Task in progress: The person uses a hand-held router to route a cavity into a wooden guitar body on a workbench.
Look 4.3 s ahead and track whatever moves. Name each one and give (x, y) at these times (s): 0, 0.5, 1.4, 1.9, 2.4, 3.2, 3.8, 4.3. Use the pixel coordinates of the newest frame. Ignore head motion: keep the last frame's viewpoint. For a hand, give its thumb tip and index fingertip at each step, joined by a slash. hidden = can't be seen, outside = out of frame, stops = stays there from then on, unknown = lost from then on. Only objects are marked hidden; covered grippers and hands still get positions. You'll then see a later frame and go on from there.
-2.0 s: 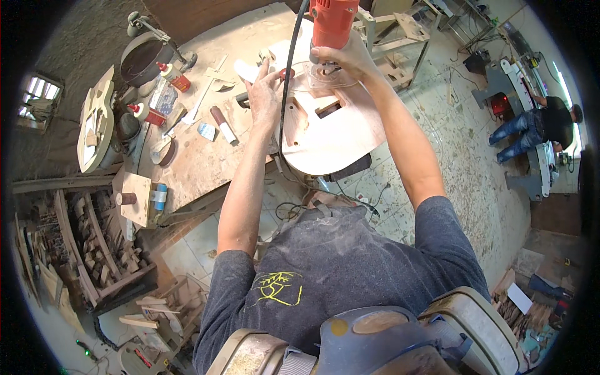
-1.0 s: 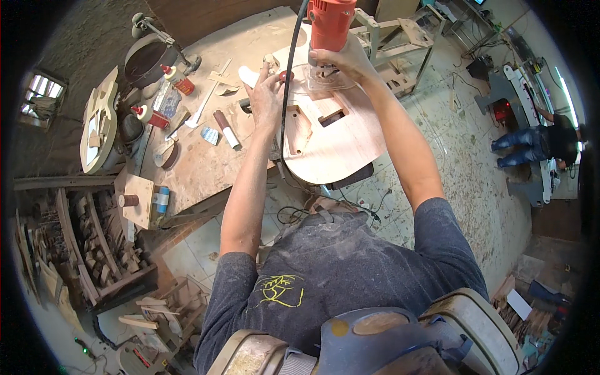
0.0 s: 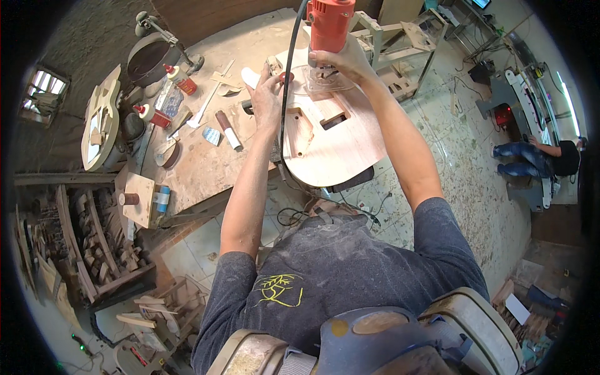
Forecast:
orange hand-held router: (327, 40) (325, 39) (318, 41) (314, 42) (306, 44) (300, 45) (296, 47) (295, 48)
left hand: (290, 83)/(285, 78) (289, 84)/(286, 80) (285, 88)/(281, 83) (280, 91)/(277, 84) (275, 94)/(272, 86) (272, 96)/(267, 95) (270, 95)/(263, 92) (263, 98)/(261, 93)
right hand: (312, 53)/(316, 44) (309, 58)/(313, 40) (302, 61)/(306, 43) (298, 59)/(302, 50) (293, 62)/(295, 50) (287, 66)/(289, 48) (281, 68)/(285, 50) (280, 68)/(284, 51)

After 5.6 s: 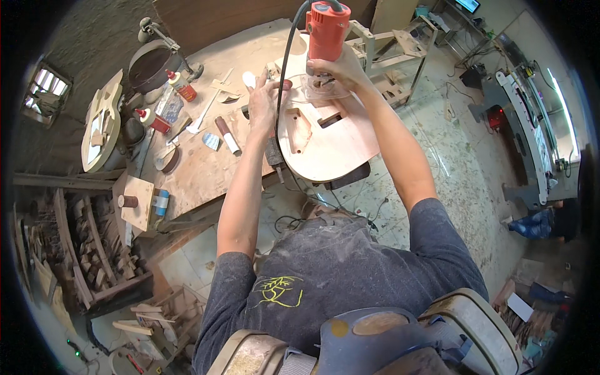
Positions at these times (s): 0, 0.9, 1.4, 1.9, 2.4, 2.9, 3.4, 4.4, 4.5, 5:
orange hand-held router: (325, 47) (325, 44) (322, 45) (318, 45) (312, 46) (309, 47) (306, 47) (322, 47) stops
left hand: (288, 92)/(282, 85) (287, 88)/(282, 78) (287, 88)/(283, 82) (283, 90)/(280, 84) (279, 92)/(275, 88) (275, 94)/(272, 91) (274, 95)/(270, 93) (284, 94)/(281, 88) (287, 91)/(281, 86) (289, 89)/(283, 82)
right hand: (310, 62)/(313, 53) (310, 58)/(313, 49) (306, 61)/(310, 50) (301, 61)/(307, 48) (296, 65)/(302, 48) (294, 62)/(298, 53) (291, 63)/(294, 55) (304, 65)/(309, 53) (309, 63)/(313, 54) (311, 62)/(314, 51)

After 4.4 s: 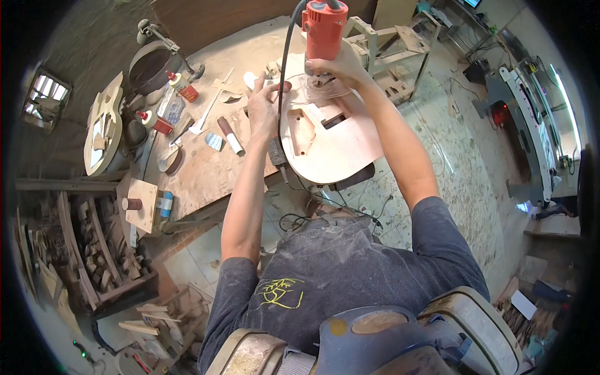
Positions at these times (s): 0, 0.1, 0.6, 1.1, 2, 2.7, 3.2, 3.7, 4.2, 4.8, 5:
orange hand-held router: (323, 46) (325, 44) (327, 43) (327, 43) (321, 44) (312, 45) (307, 47) (302, 49) (297, 50) stops
left hand: (287, 94)/(282, 88) (289, 91)/(283, 86) (291, 89)/(285, 82) (291, 89)/(285, 82) (286, 90)/(283, 85) (280, 94)/(274, 91) (273, 99)/(270, 93) (272, 99)/(266, 94) (266, 100)/(263, 95) (263, 105)/(259, 97) (260, 107)/(257, 97)
right hand: (306, 65)/(310, 52) (310, 63)/(314, 53) (313, 61)/(316, 50) (312, 60)/(316, 46) (306, 62)/(309, 45) (297, 63)/(300, 53) (293, 66)/(295, 52) (288, 66)/(292, 55) (283, 68)/(287, 52) (279, 71)/(283, 56) (279, 71)/(282, 56)

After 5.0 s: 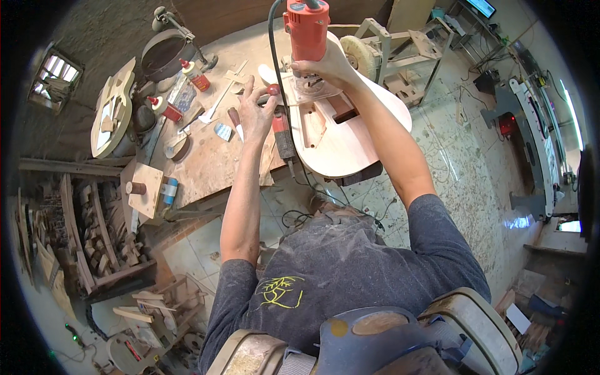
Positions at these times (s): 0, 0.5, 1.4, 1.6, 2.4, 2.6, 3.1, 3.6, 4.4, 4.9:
orange hand-held router: (308, 47) (311, 49) (317, 55) (320, 57) (327, 64) (330, 65) (334, 68) (338, 73) (345, 79) (347, 82)
left hand: (272, 99)/(270, 90) (276, 100)/(272, 92) (280, 106)/(276, 98) (282, 107)/(279, 99) (284, 114)/(281, 104) (286, 116)/(283, 106) (289, 118)/(287, 110) (291, 122)/(290, 114) (294, 127)/(293, 118) (296, 129)/(294, 119)
right hand: (294, 65)/(298, 50) (295, 68)/(298, 53) (302, 75)/(305, 61) (305, 77)/(307, 64) (312, 85)/(313, 71) (314, 86)/(316, 70) (318, 90)/(321, 74) (321, 96)/(325, 76) (326, 103)/(330, 82) (328, 105)/(333, 90)

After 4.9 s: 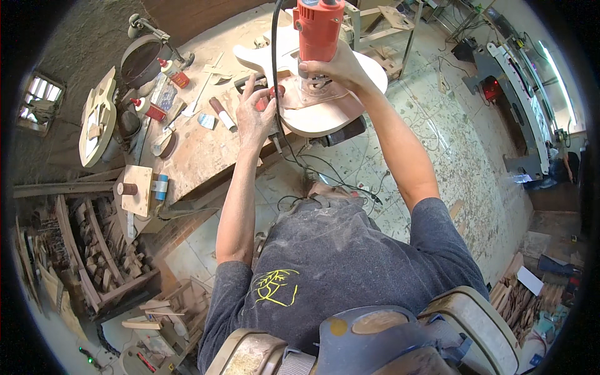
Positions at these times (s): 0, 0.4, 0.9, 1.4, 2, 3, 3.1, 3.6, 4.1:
orange hand-held router: (318, 47) (320, 47) (326, 45) (337, 41) (345, 39) (347, 35) (346, 34) (337, 30) (331, 26)
left hand: (275, 100)/(273, 91) (280, 96)/(275, 90) (287, 91)/(281, 87) (294, 88)/(288, 83) (299, 86)/(293, 80) (302, 81)/(298, 75) (302, 81)/(297, 75) (297, 77)/(295, 71) (293, 68)/(291, 65)
right hand: (302, 66)/(305, 55) (305, 66)/(308, 54) (310, 63)/(313, 50) (321, 58)/(324, 44) (328, 56)/(331, 43) (331, 49)/(333, 38) (329, 48)/(332, 37) (323, 44)/(324, 31) (316, 41)/(316, 23)

